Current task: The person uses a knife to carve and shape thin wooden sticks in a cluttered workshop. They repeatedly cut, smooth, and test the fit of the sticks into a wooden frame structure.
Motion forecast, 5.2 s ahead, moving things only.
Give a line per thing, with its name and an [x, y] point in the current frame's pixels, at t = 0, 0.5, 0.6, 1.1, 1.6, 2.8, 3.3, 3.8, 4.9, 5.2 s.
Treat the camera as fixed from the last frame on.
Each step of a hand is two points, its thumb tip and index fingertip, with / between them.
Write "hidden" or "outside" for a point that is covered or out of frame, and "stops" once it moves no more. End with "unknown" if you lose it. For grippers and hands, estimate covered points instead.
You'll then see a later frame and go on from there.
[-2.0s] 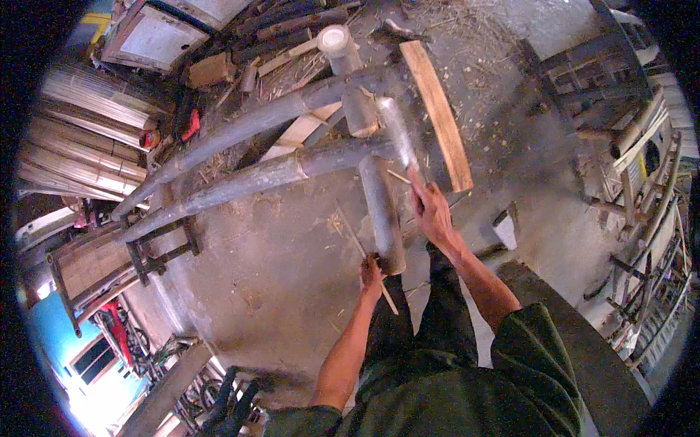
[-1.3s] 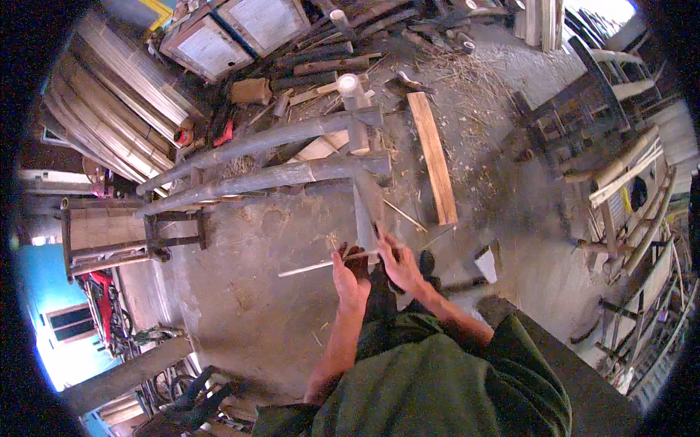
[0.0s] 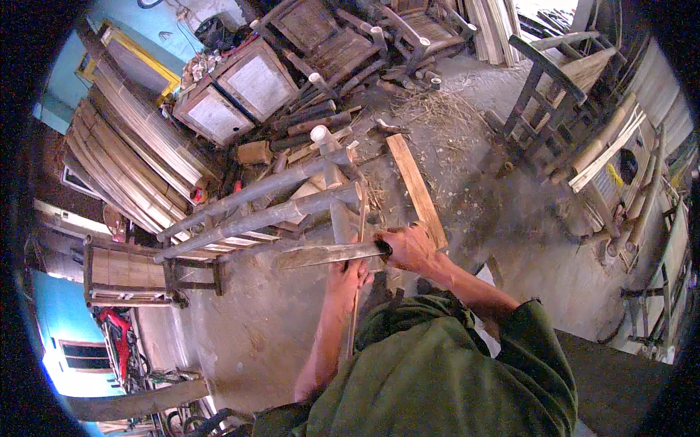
large knife with dark handle: [345, 252] [333, 243] [335, 250] [338, 223] [502, 160] [344, 222] [381, 199] [406, 236] [461, 257] [463, 257]
thin bamboo stick: [358, 273] [356, 277] [355, 278] [358, 277] [318, 314] [350, 294] [355, 327] [370, 254] [400, 214] [402, 214]
left hand: [357, 253]/[362, 253] [355, 258]/[363, 249] [354, 257]/[362, 249] [359, 258]/[365, 245] [326, 300]/[335, 288] [351, 272]/[362, 261] [365, 286]/[376, 278] [374, 240]/[373, 230] [423, 215]/[410, 218] [420, 215]/[407, 217]
right hand: [385, 250]/[380, 236] [388, 234]/[384, 223] [380, 236]/[374, 224] [392, 222]/[390, 210] [454, 174]/[457, 171] [395, 223]/[396, 215] [407, 206]/[408, 202] [411, 263]/[413, 253] [450, 270]/[449, 277] [451, 271]/[450, 279]

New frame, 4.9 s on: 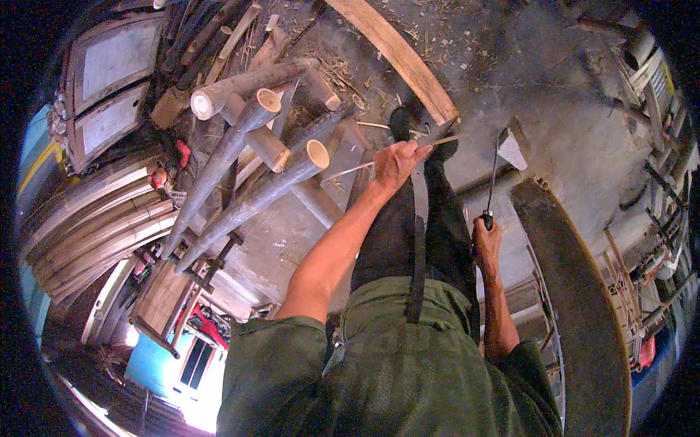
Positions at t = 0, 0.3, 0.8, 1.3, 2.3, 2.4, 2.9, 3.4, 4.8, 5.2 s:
large knife with dark handle: [491, 194] [493, 192] [529, 166] [464, 174] [560, 162] [569, 191] [450, 180] [478, 167] [352, 200] [332, 205]
thin bamboo stick: [392, 156] [395, 153] [395, 147] [390, 147] [383, 146] [382, 149] [376, 150] [378, 148] [372, 149] [372, 147]
left hand: [429, 150]/[410, 156] [423, 147]/[404, 154] [415, 142]/[398, 149] [403, 148]/[393, 150] [399, 150]/[392, 148] [399, 148]/[392, 147] [400, 150]/[391, 149] [398, 152]/[389, 151] [394, 151]/[388, 135] [395, 150]/[384, 142]
right hand: [478, 219]/[478, 227] [481, 219]/[479, 228] [497, 187]/[497, 190] [471, 190]/[472, 192] [533, 172]/[528, 177] [524, 175]/[517, 180] [488, 184]/[492, 181] [486, 186]/[489, 183] [354, 210]/[355, 196] [338, 214]/[335, 201]

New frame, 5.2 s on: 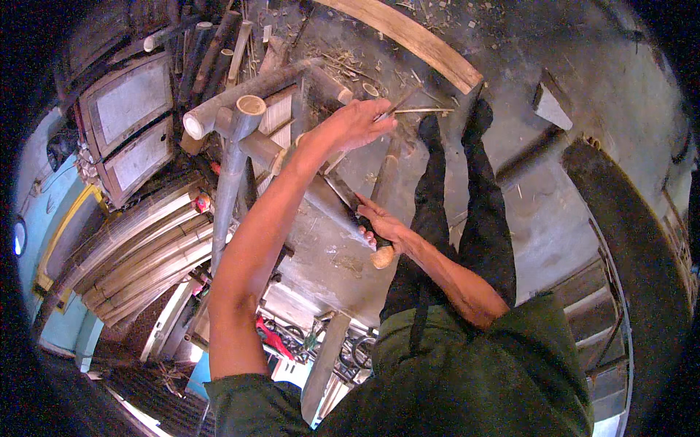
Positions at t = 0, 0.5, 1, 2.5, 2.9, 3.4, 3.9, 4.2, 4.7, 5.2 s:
large knife with dark handle: [350, 201] [350, 189] [340, 205] [345, 199] [346, 208] [360, 199] [452, 179] [463, 176] [459, 177] [342, 165]
thin bamboo stick: [370, 125] [371, 123] [369, 124] [265, 199] [218, 179] [233, 225] [293, 184] [292, 181] [307, 193] [319, 215]
left hand: [397, 121]/[385, 116] [396, 123]/[387, 114] [394, 119]/[385, 116] [265, 203]/[273, 198] [190, 202]/[206, 184] [233, 218]/[238, 213] [332, 169]/[332, 171] [333, 168]/[332, 167] [338, 184]/[337, 186] [249, 214]/[256, 217]
right hand: [356, 209]/[355, 196] [356, 205]/[359, 189] [352, 207]/[353, 190] [355, 217]/[354, 204] [358, 226]/[357, 214] [371, 215]/[376, 198] [451, 201]/[460, 184] [461, 203]/[472, 186] [459, 202]/[469, 184] [373, 219]/[383, 163]

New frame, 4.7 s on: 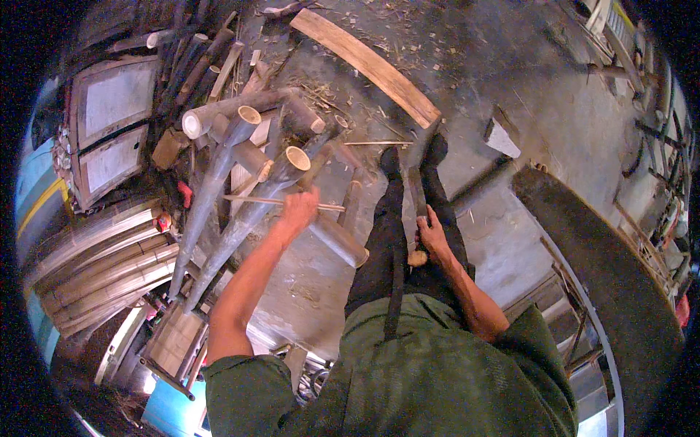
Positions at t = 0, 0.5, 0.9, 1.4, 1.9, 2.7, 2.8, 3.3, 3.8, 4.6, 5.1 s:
large knife with dark handle: [418, 198] [336, 162] [289, 145] [438, 84] [365, 225] [345, 204] [342, 263] [332, 249] [333, 209] [416, 159] [498, 201]
thin bamboo stick: [284, 202] [306, 209] [308, 241] [382, 282] [447, 323] [415, 343] [412, 343] [417, 348] [431, 357] [422, 270] [397, 218]
left hand: [313, 196]/[312, 199] [244, 202]/[252, 204] [322, 238]/[296, 215] [359, 253]/[356, 220] [418, 294]/[426, 273] [400, 325]/[397, 297] [396, 321]/[395, 292] [404, 331]/[403, 300] [418, 338]/[415, 309] [446, 249]/[436, 225] [437, 204]/[421, 213]
right hand: [418, 218]/[427, 204] [358, 206]/[367, 164] [329, 186]/[322, 137] [476, 147]/[459, 66] [421, 176]/[399, 167] [404, 173]/[395, 158] [396, 213]/[380, 203] [395, 199]/[383, 184] [387, 177]/[390, 160] [437, 203]/[434, 192] [486, 233]/[488, 232]

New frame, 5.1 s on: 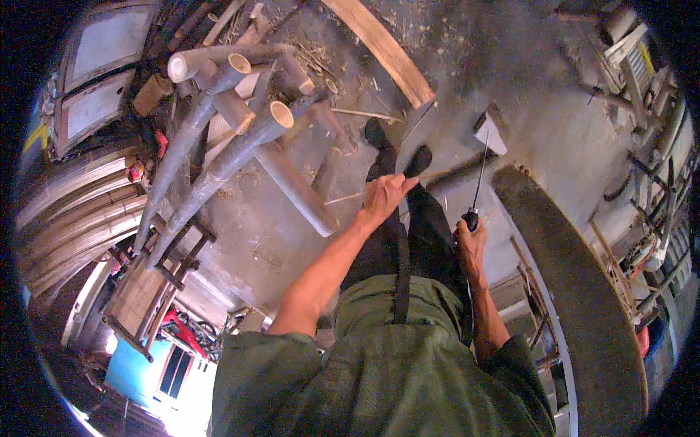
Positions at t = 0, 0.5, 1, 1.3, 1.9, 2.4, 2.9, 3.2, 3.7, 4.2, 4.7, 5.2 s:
large knife with dark handle: [478, 190] [462, 201] [498, 176] [488, 181] [429, 187] [506, 175] [532, 199] [456, 181] [459, 184] [511, 168] [544, 179] [531, 172]
thin bamboo stick: [372, 190] [385, 179] [379, 171] [373, 170] [372, 172] [368, 176] [368, 175] [366, 180] stops
left hand: [415, 182]/[398, 189] [405, 177]/[388, 182] [396, 163]/[379, 169] [384, 167]/[372, 169] [382, 167]/[372, 171] [380, 171]/[371, 172] [383, 171]/[374, 172] [374, 178]/[363, 164] [283, 209]/[296, 208] [285, 212]/[302, 212] [292, 210]/[305, 215] [291, 209]/[306, 215]
right hand: [461, 220]/[463, 219] [452, 231]/[454, 234] [461, 201]/[462, 201] [467, 197]/[468, 196] [431, 224]/[438, 213] [475, 195]/[478, 193] [466, 200]/[462, 197] [451, 200]/[456, 193] [456, 202]/[461, 196] [492, 180]/[495, 182] [515, 186]/[515, 190] [502, 186]/[501, 190]

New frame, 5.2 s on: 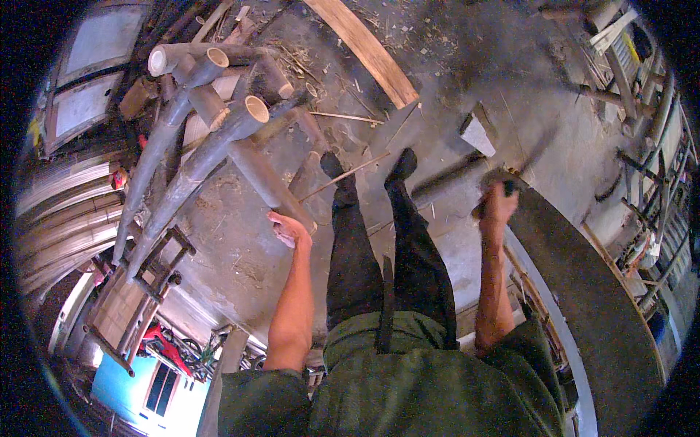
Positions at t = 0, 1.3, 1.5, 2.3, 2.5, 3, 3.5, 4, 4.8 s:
large knife with dark handle: [525, 165] [325, 208] [308, 201] [310, 195] [306, 213] [386, 190] [377, 214] [342, 214] [314, 227]
thin bamboo stick: [345, 176] [345, 176] [345, 176] [345, 176] [345, 176] [345, 176] [325, 186] [318, 169] [256, 97]
left hand: [266, 212]/[283, 220] [272, 209]/[285, 216] [274, 207]/[289, 213] [276, 206]/[288, 212] [276, 208]/[288, 215] [353, 181]/[330, 158] [365, 182]/[356, 158] [334, 165]/[330, 160] [267, 141]/[270, 133]
right hand: [494, 182]/[493, 186] [334, 246]/[344, 230] [315, 236]/[323, 229] [315, 230]/[320, 232] [316, 236]/[321, 235] [390, 210]/[380, 210] [381, 230]/[372, 231] [350, 236]/[352, 228] [327, 244]/[324, 234]

